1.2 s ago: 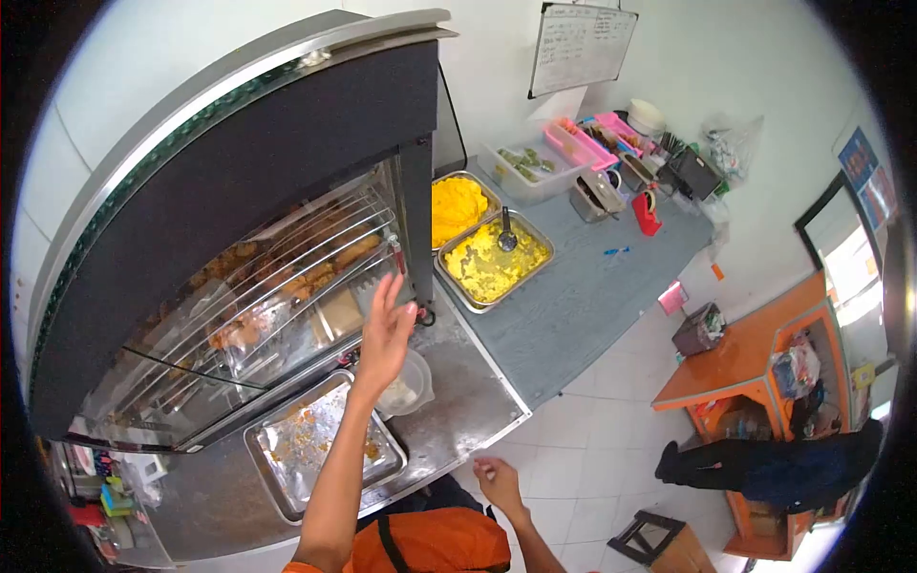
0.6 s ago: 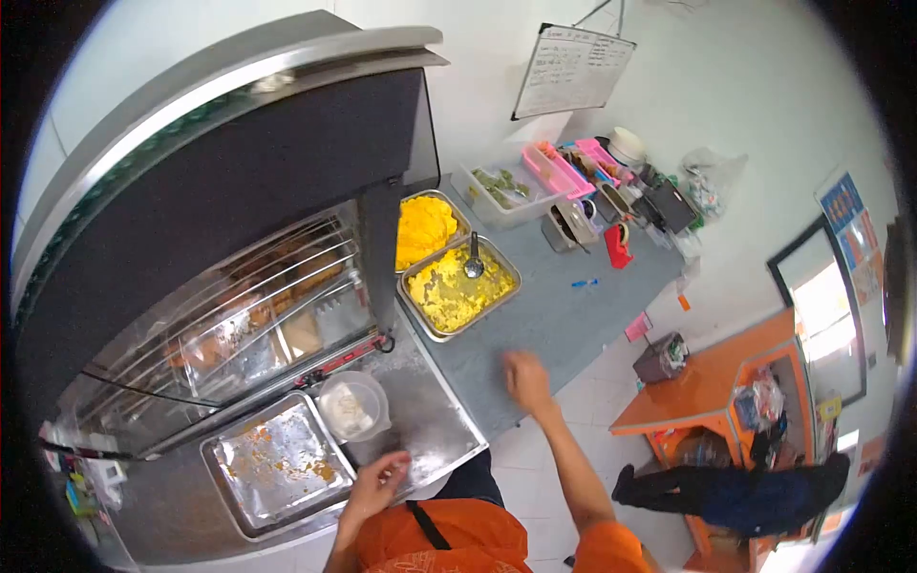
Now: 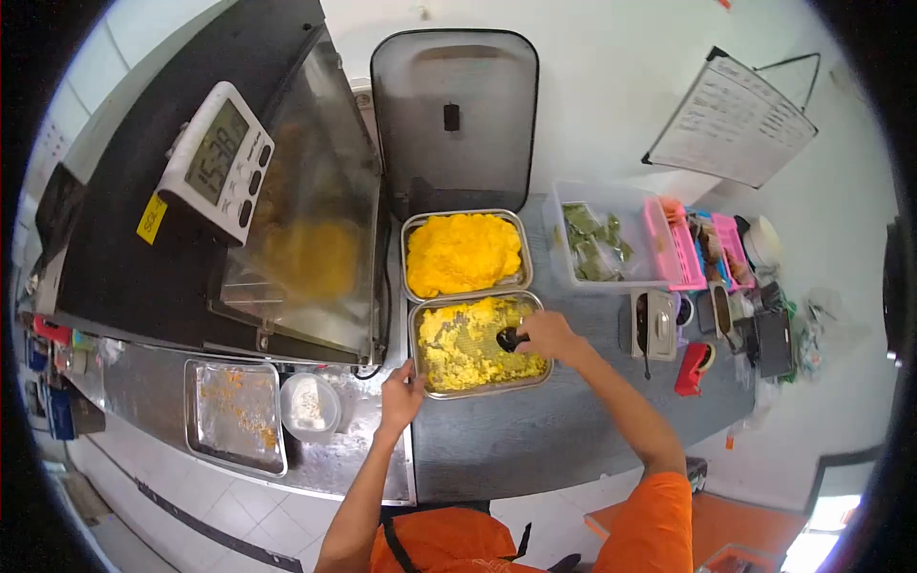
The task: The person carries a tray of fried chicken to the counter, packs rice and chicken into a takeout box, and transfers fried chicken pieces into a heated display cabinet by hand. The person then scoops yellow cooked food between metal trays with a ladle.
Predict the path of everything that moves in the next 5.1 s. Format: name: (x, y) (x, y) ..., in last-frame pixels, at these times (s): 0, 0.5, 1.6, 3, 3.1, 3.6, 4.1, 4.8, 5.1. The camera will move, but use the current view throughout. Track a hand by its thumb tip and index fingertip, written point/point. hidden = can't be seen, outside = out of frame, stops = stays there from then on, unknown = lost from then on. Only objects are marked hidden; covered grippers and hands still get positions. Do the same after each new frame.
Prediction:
metal tray with yellow food remnants: (480, 344) (482, 342) (486, 356) (495, 372) (494, 373) (491, 377) stops
short ladle with black handle: (512, 340) (448, 336) (441, 356) (486, 383) (471, 414) (465, 418) (466, 418) (456, 414) (470, 417)
left hand: (421, 377)/(412, 360) (423, 379)/(421, 367) (414, 375)/(414, 361) (444, 407)/(441, 407) (444, 407)/(441, 407) (443, 402)/(441, 405) (439, 392)/(437, 395) stops
right hand: (519, 340)/(529, 339) (455, 354)/(456, 355) (463, 364)/(455, 359) (506, 404)/(502, 400) (498, 427)/(494, 424) (476, 434)/(477, 433) (485, 419)/(492, 430) (476, 430)/(476, 429) (493, 411)/(492, 420)

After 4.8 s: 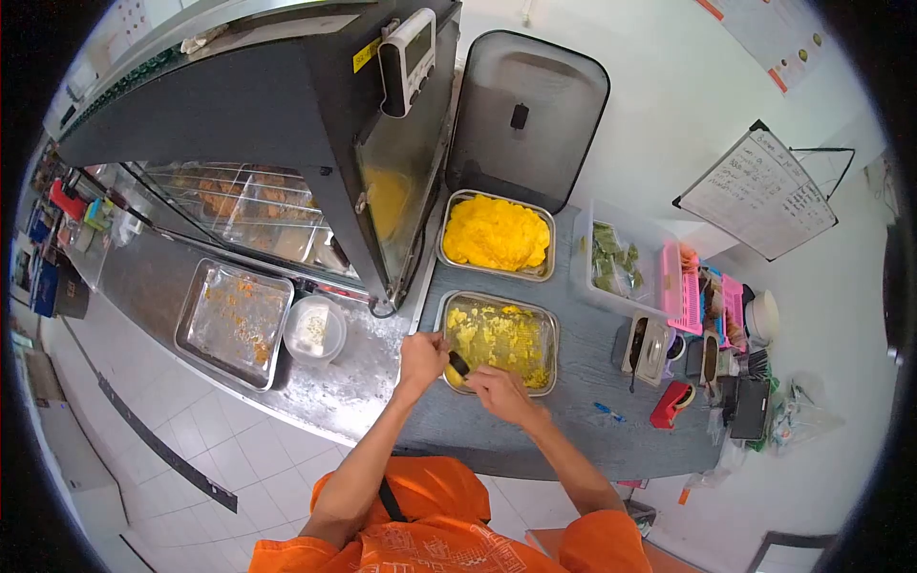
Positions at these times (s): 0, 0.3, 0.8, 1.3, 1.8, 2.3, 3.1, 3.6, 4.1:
metal tray with yellow food remnants: (497, 342) (498, 345) (498, 343) (504, 338) (502, 333) (502, 335) (470, 354) (311, 424) (252, 427)
short ladle with black handle: (460, 365) (471, 374) (518, 371) (466, 357) (490, 328) (542, 268) stops
left hand: (444, 342)/(442, 340) (446, 344)/(443, 344) (450, 343)/(447, 344) (455, 325)/(452, 326) (447, 313)/(444, 314) (434, 321)/(434, 318) (401, 364)/(403, 361) (263, 473)/(269, 473) (224, 473)/(227, 474)
right hand: (474, 386)/(473, 385) (492, 375)/(488, 384) (523, 383)/(525, 382) (468, 369)/(469, 373) (507, 339)/(500, 345) (551, 273)/(547, 277) (546, 403)/(547, 397) (435, 383)/(435, 372) (402, 398)/(403, 389)

